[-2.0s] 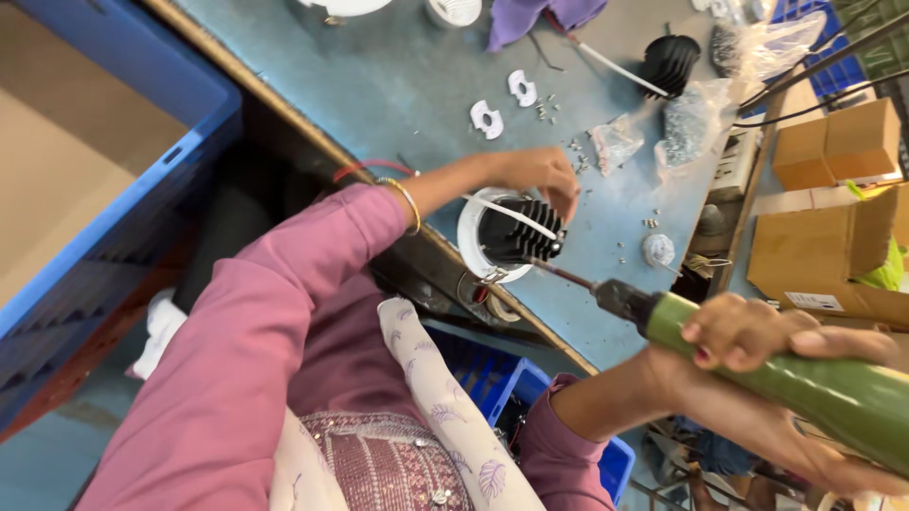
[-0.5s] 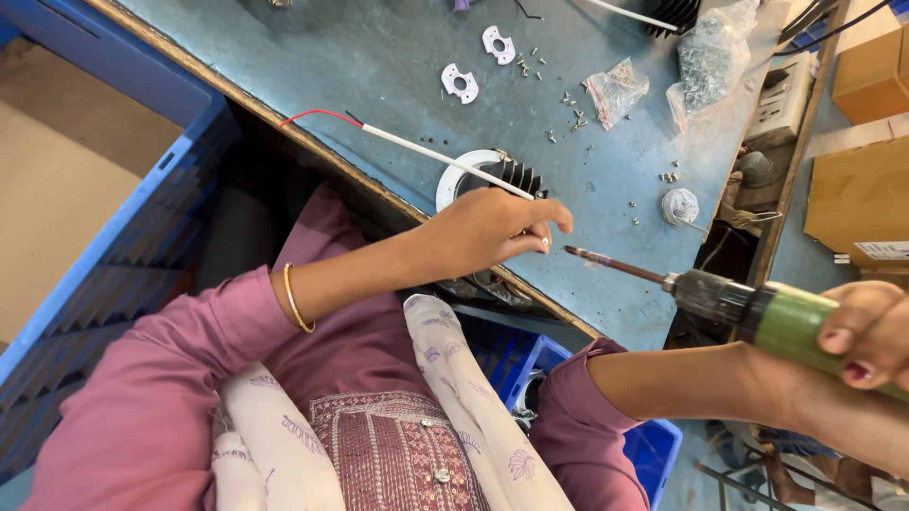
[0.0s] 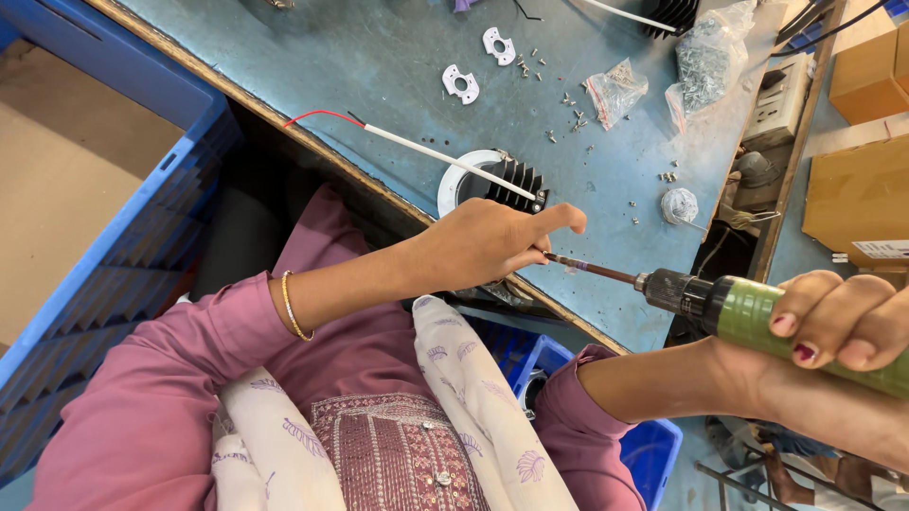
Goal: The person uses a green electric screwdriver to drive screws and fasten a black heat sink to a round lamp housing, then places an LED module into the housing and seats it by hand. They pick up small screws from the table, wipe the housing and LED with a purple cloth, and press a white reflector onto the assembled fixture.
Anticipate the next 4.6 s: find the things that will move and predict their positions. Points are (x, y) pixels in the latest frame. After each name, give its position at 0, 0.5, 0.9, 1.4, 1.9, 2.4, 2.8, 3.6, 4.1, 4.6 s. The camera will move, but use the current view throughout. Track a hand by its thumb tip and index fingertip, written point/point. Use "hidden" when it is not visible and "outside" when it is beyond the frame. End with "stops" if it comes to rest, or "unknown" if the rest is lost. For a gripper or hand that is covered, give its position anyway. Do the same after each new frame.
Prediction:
green electric screwdriver: (774, 321) (767, 314) (764, 309) (741, 269) (736, 264) (738, 260) (726, 254) (714, 253) (744, 237) (742, 242)
left hand: (544, 255)/(571, 222) (539, 260)/(567, 218) (541, 267)/(558, 229) (556, 190)/(558, 195) (544, 182)/(550, 197) (545, 176)/(547, 193) (549, 172)/(554, 188) (546, 160)/(554, 178) (544, 159)/(549, 179) (540, 163)/(546, 185)
right hand: outside/(840, 367) outside/(852, 359) outside/(859, 342) (844, 347)/(744, 241) (843, 346)/(743, 239) (859, 347)/(757, 239) (832, 335)/(740, 231) (788, 324)/(695, 222) (834, 307)/(748, 208) (845, 319)/(746, 211)

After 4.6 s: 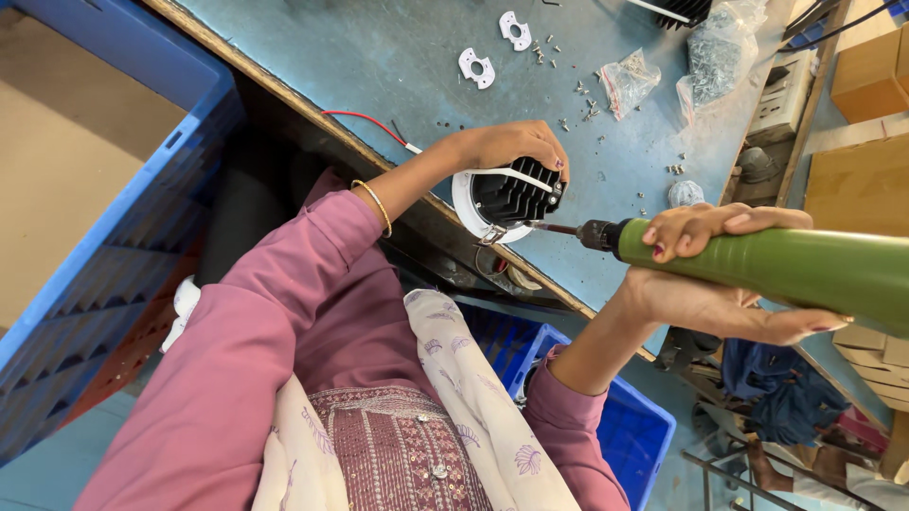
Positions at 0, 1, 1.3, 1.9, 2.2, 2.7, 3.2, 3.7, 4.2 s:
green electric screwdriver: (753, 258) (736, 268) (764, 250) (838, 162) (874, 174) (854, 221) (840, 270) (836, 273) (797, 259)
left hand: (555, 167)/(558, 188) (553, 170)/(557, 191) (552, 167)/(559, 188) (580, 153)/(597, 157) (570, 104)/(580, 114) (596, 37)/(602, 40) (535, 36)/(537, 34) (539, 48)/(539, 45) (534, 48)/(544, 35)
right hand: (846, 336)/(757, 228) (796, 344)/(721, 236) (876, 334)/(781, 224) outside/(881, 132) outside/(863, 148) (889, 277)/(801, 201) (876, 331)/(770, 250) (878, 334)/(769, 254) (842, 321)/(747, 249)

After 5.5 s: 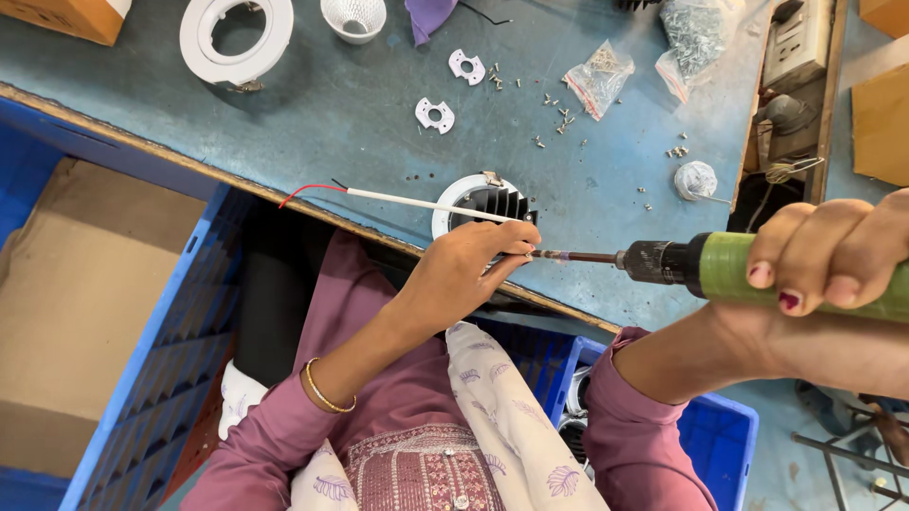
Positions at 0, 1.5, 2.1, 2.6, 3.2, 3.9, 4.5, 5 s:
green electric screwdriver: (767, 270) (738, 264) (726, 280) (711, 317) (716, 271) (752, 287) (672, 279) (657, 286)
downlight with white ring and black heat sink: (486, 209) (487, 239) (491, 241) (494, 244) (494, 238) (493, 234) (513, 236) (517, 237)
left hand: (527, 259)/(530, 237) (537, 230)/(547, 217) (531, 231)/(544, 224) (524, 221)/(545, 222) (522, 215)/(548, 216) (549, 207)/(564, 205) (559, 205)/(565, 212) (561, 206)/(571, 210)
right hand: outside/(857, 302) (870, 345)/(714, 248) (844, 381)/(708, 260) (820, 438)/(695, 285) (823, 356)/(695, 244) outside/(762, 256) (812, 383)/(647, 244) (753, 386)/(638, 239)

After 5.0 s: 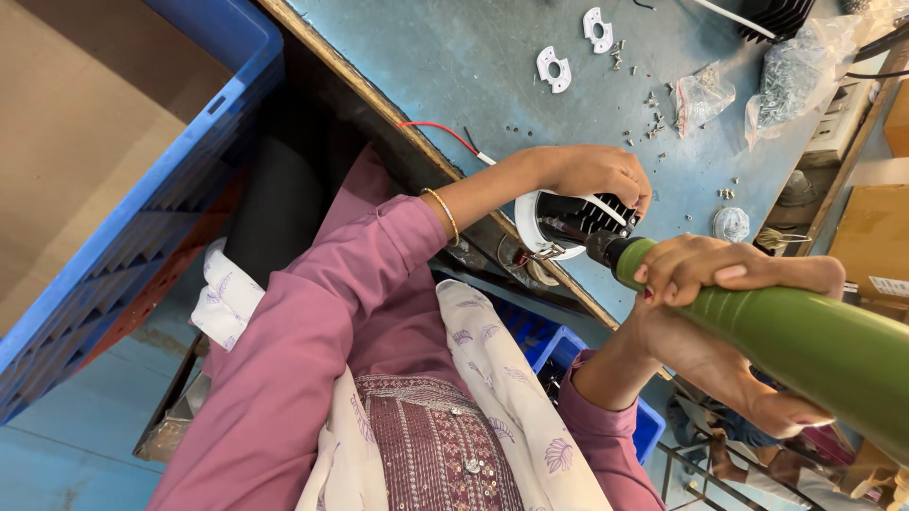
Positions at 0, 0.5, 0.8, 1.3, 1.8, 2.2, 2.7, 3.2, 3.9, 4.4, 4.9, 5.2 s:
green electric screwdriver: (760, 326) (754, 325) (737, 356) (788, 294) (876, 265) outside stops
downlight with white ring and black heat sink: (571, 220) (569, 218) (571, 218) (570, 224) (623, 243) (726, 282) (688, 303) (685, 319) (691, 318) (699, 385) outside (566, 463)
left hand: (626, 206)/(627, 212) (628, 206)/(628, 210) (630, 208)/(634, 213) (632, 192)/(634, 205) (582, 243)/(624, 174) (576, 182)/(588, 160) (485, 179)/(524, 196) (493, 192)/(526, 213) (531, 244)/(535, 268) (481, 95)/(491, 104) (412, 72)/(403, 95) (455, 93)/(464, 102)
right hand: (838, 440)/(752, 277) (845, 447)/(751, 284) (771, 467)/(745, 311) (907, 386)/(824, 288) outside (623, 306)/(690, 253) (578, 270)/(607, 239) (572, 271)/(586, 253) (616, 282)/(603, 256) (600, 342)/(597, 342) outside (530, 459)/(528, 444)

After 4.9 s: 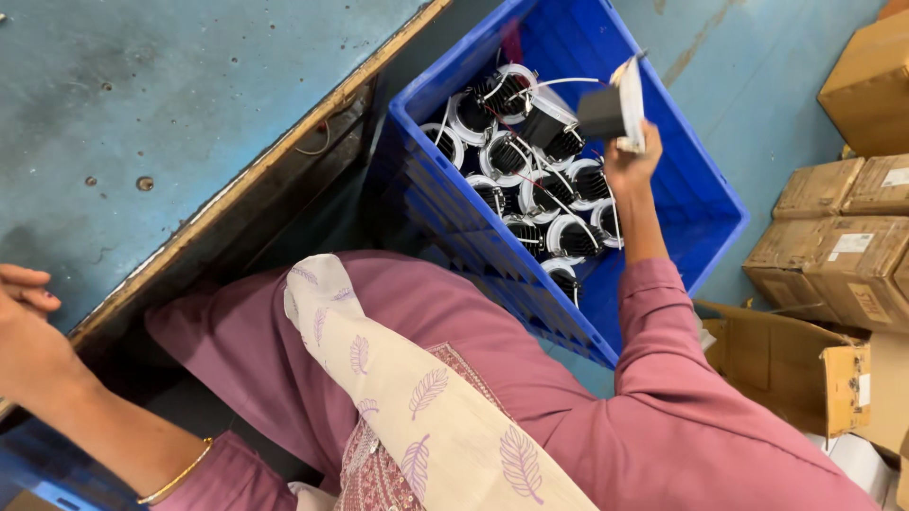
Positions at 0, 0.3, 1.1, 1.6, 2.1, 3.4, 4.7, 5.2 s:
downlight with white ring and black heat sink: (615, 109) (537, 149) (462, 166) (462, 166) hidden hidden hidden hidden
left hand: (1, 281)/(48, 286) outside/(4, 246) (450, 421)/(413, 385) (381, 216)/(299, 176) outside outside outside (185, 198)/(35, 147)
right hand: (642, 112)/(629, 107) (556, 150)/(546, 142) (466, 131)/(466, 136) (307, 9)/(319, 27) (22, 269)/(41, 267) (107, 285)/(14, 280) outside (200, 109)/(154, 67)

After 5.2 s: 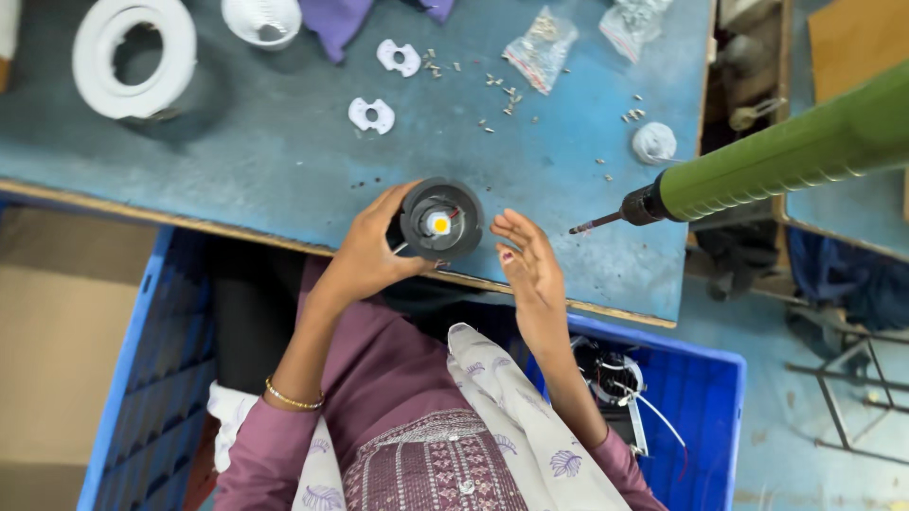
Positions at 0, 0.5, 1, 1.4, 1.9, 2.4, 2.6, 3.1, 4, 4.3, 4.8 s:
white plastic LED holder: (399, 58) (399, 58) (401, 50) (395, 42) (392, 37) (432, 136) (466, 212) (451, 231) (453, 223) (446, 227) (441, 229)
right hand: (506, 250)/(509, 212) (475, 115)/(469, 86) (423, 78)/(406, 37) (409, 61)/(405, 44) (402, 52)/(404, 49) (476, 142)/(471, 138) (501, 208)/(493, 205) (479, 225)/(471, 224) (475, 208)/(468, 200) (467, 209)/(465, 202) (464, 221)/(463, 209)

